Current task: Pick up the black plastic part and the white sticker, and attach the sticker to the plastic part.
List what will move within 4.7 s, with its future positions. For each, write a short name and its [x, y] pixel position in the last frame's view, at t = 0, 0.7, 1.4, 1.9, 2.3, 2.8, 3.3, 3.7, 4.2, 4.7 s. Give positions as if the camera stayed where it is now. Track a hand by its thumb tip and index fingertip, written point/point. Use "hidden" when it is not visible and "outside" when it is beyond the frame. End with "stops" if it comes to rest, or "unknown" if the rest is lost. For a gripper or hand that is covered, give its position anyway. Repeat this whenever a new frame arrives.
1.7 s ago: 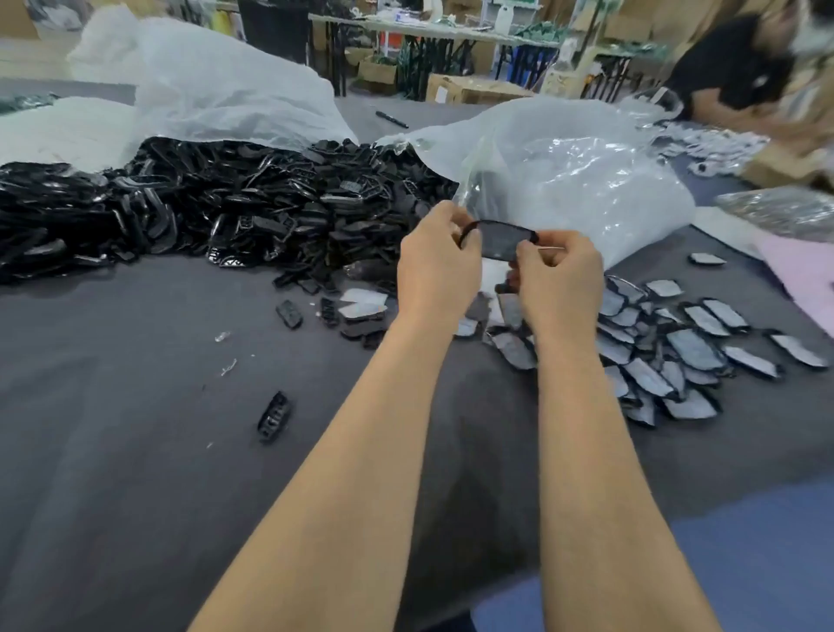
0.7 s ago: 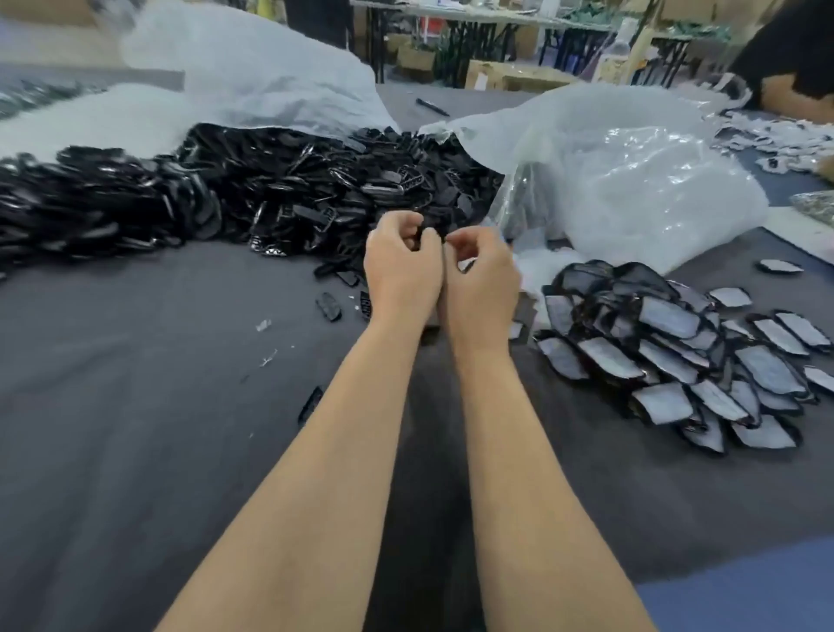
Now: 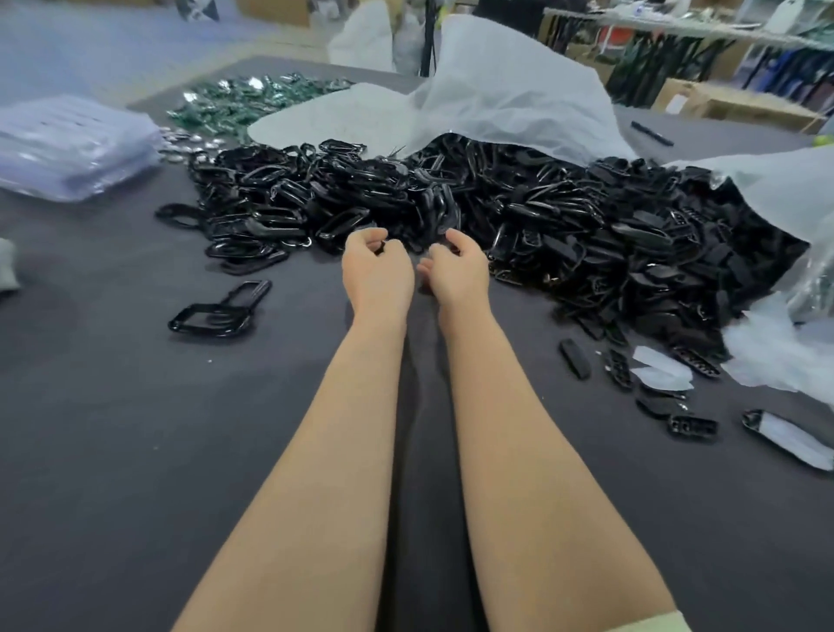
black plastic frame: hidden hidden hidden hidden hidden hidden hidden hidden [600, 324] [526, 309]
left hand: [387, 246]/[387, 232] [414, 262]/[416, 240] [420, 257]/[419, 244] [469, 284]/[476, 272] [477, 305]/[479, 285] [465, 293]/[472, 284] [488, 284]/[513, 296] [499, 284]/[519, 295] [573, 308]/[595, 321] [502, 296]/[504, 301]
right hand: [434, 255]/[445, 234] [470, 268]/[461, 245] [443, 260]/[459, 241] [490, 340]/[481, 334] [508, 363]/[509, 355] [512, 337]/[518, 340] [525, 353]/[534, 334] [519, 372]/[527, 351] [627, 323]/[634, 310] [564, 344]/[578, 335]

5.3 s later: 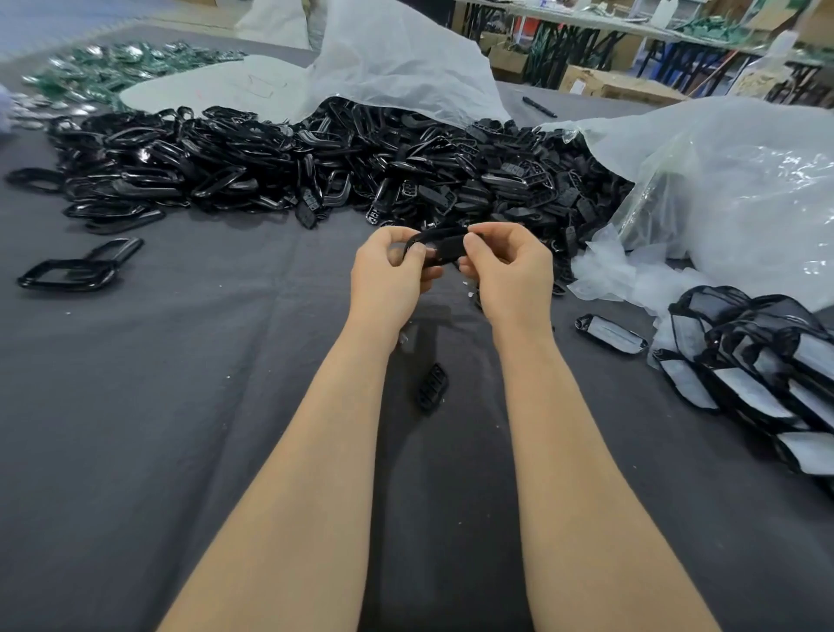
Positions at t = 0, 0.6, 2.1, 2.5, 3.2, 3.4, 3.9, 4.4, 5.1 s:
black plastic frame: [437, 244] [447, 244] [426, 245] [425, 245] [429, 240] [426, 237] [449, 242] [454, 240] [456, 239]
black plastic button insert: [450, 248] [448, 247] [431, 247] [431, 247] [433, 241] [428, 241] hidden hidden hidden
white sticker: hidden hidden [516, 246] [501, 249] [490, 217] [454, 228] [458, 248] stops
white sticker: hidden hidden hidden [491, 265] [473, 299] stops
left hand: [413, 243]/[422, 231] [429, 241]/[433, 231] [408, 244]/[406, 232] [409, 245]/[407, 233] [408, 242]/[407, 224] [407, 241]/[410, 222] [434, 245]/[445, 226] [440, 247]/[448, 227] [442, 244]/[450, 224]
right hand: [471, 237]/[469, 231] [465, 239]/[467, 246] [505, 248]/[503, 275] [509, 242]/[506, 239] [497, 227]/[508, 219] [473, 234]/[469, 223] [477, 237]/[477, 239] [480, 237]/[490, 237] [474, 232]/[467, 231]

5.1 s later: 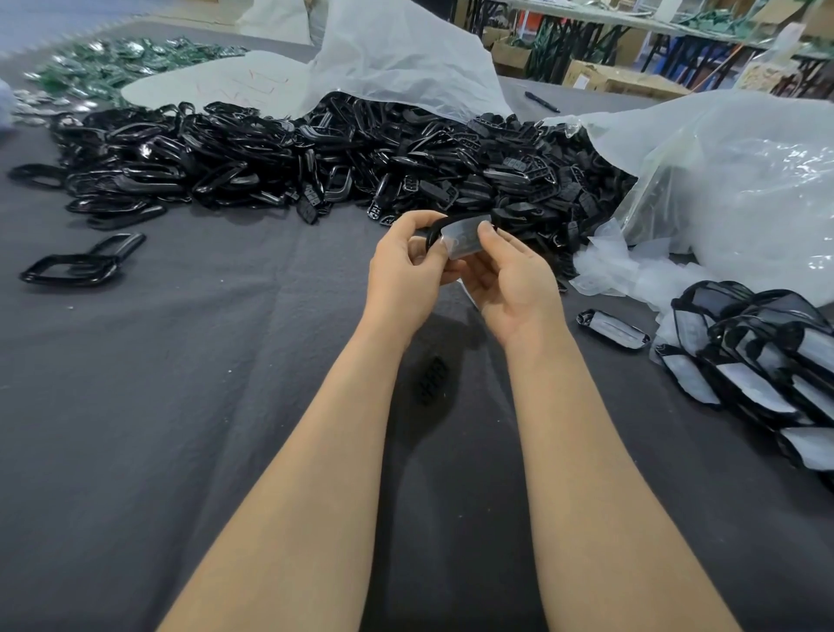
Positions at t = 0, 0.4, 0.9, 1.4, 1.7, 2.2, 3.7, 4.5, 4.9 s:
black plastic frame: [457, 233] [456, 233] [443, 224] [445, 231] [438, 232] [451, 233] [456, 232] [447, 234] [446, 234]
left hand: [444, 239]/[451, 218] [442, 243]/[445, 226] [424, 242]/[430, 223] [428, 239]/[433, 226] [417, 237]/[421, 224] [435, 237]/[438, 219] [423, 231]/[439, 212] [430, 239]/[432, 216] [432, 239]/[429, 216]
right hand: [475, 226]/[468, 226] [480, 231]/[488, 221] [530, 226]/[532, 223] [479, 237]/[479, 240] [489, 236]/[494, 227] [477, 227]/[474, 226] [474, 226]/[465, 233] [464, 240]/[457, 240] [462, 244]/[455, 237]

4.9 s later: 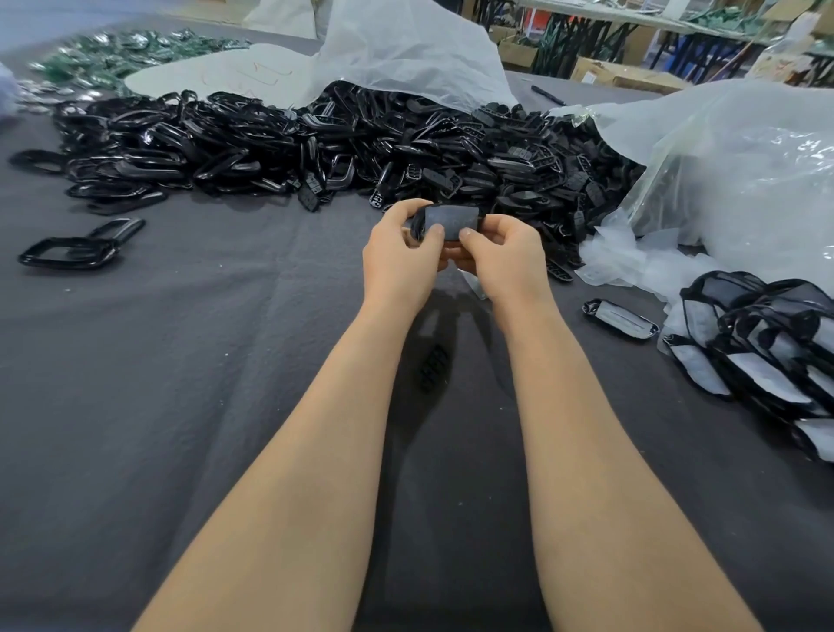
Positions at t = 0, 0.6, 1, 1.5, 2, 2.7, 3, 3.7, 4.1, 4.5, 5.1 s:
black plastic frame: [448, 222] [456, 226] [463, 227] [456, 228] [458, 231] [447, 226] [446, 228] [442, 230] [459, 233] [717, 220] [833, 311]
white sticker: [451, 222] [456, 226] [463, 224] [456, 228] [457, 231] [448, 226] [447, 228] [444, 230] [460, 231] [713, 220] [825, 323]
left hand: [434, 227]/[431, 203] [441, 227]/[440, 206] [440, 225]/[451, 208] [437, 226]/[443, 208] [442, 228]/[447, 213] [423, 225]/[427, 205] [430, 230]/[429, 208] [437, 228]/[431, 213] [449, 236]/[442, 205] [682, 225]/[687, 198] [806, 298]/[772, 285]
right hand: [464, 232]/[457, 224] [479, 220]/[466, 222] [459, 222]/[459, 219] [474, 222]/[457, 213] [469, 225]/[460, 219] [462, 229]/[460, 222] [461, 229]/[464, 220] [457, 232]/[457, 227] [471, 243]/[482, 225] [740, 225]/[748, 209] outside

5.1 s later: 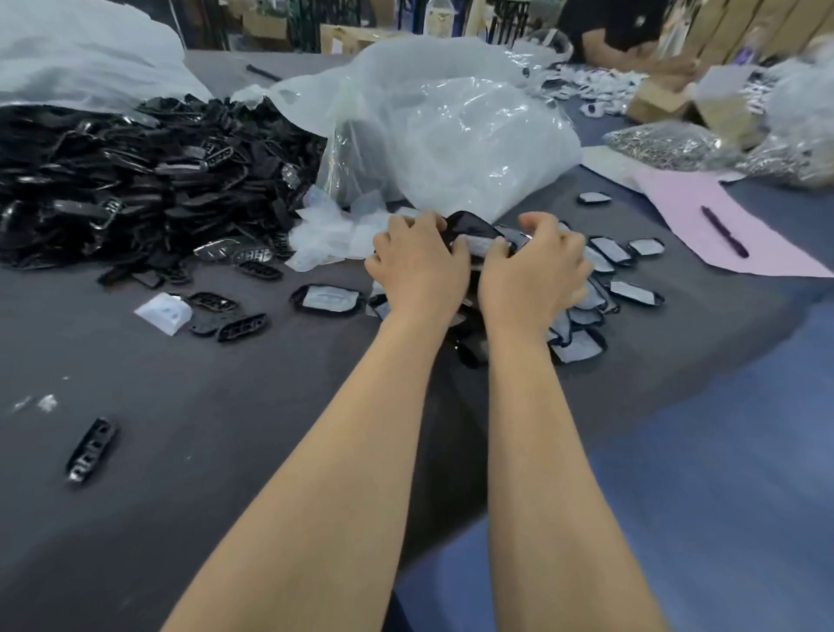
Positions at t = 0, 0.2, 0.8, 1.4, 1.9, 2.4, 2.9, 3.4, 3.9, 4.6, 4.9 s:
black plastic frame: [476, 235] [425, 234] stops
black plastic frame: hidden hidden hidden hidden hidden outside [91, 281] [69, 291] [42, 286] [25, 278] [37, 277]
left hand: [457, 230]/[440, 224] [402, 206]/[397, 199] outside outside outside outside [45, 280]/[50, 280] [27, 289]/[25, 266] [6, 287]/outside outside outside
right hand: [507, 238]/[526, 216] [463, 205]/[469, 181] outside outside outside outside [121, 270]/[107, 251] [115, 273]/[91, 264] [155, 243]/[146, 225] [189, 302]/[211, 277] [212, 295]/[221, 269]

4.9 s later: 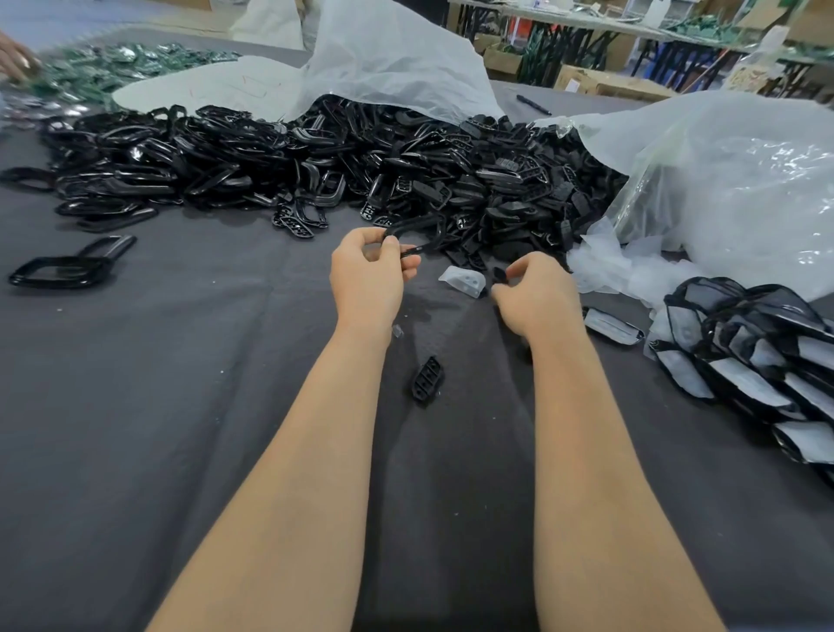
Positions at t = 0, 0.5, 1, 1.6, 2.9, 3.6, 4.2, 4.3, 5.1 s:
white sticker: [463, 280] [463, 280] [463, 280] [463, 280] [464, 271] [480, 228] [502, 212] [502, 224] [445, 235]
black plastic frame: [414, 235] [428, 240] [437, 240] [446, 242] [401, 224] [418, 232] [420, 227] [422, 227] [418, 233]
black plastic button insert: [500, 276] [479, 243] [458, 238] [447, 244] [407, 224] [423, 233] [424, 230] [426, 229] hidden
left hand: [383, 238]/[389, 232] [400, 239]/[405, 230] [412, 237]/[416, 226] [429, 242]/[425, 229] [385, 228]/[379, 223] [398, 232]/[396, 225] [400, 237]/[393, 223] [402, 236]/[393, 223] [419, 235]/[421, 220]
right hand: [504, 286]/[511, 266] [489, 239]/[486, 224] [477, 234]/[479, 220] [462, 234]/[474, 223] [476, 275]/[475, 256] [488, 239]/[488, 218] [510, 227]/[511, 203] [517, 225]/[514, 207] [465, 228]/[464, 227]

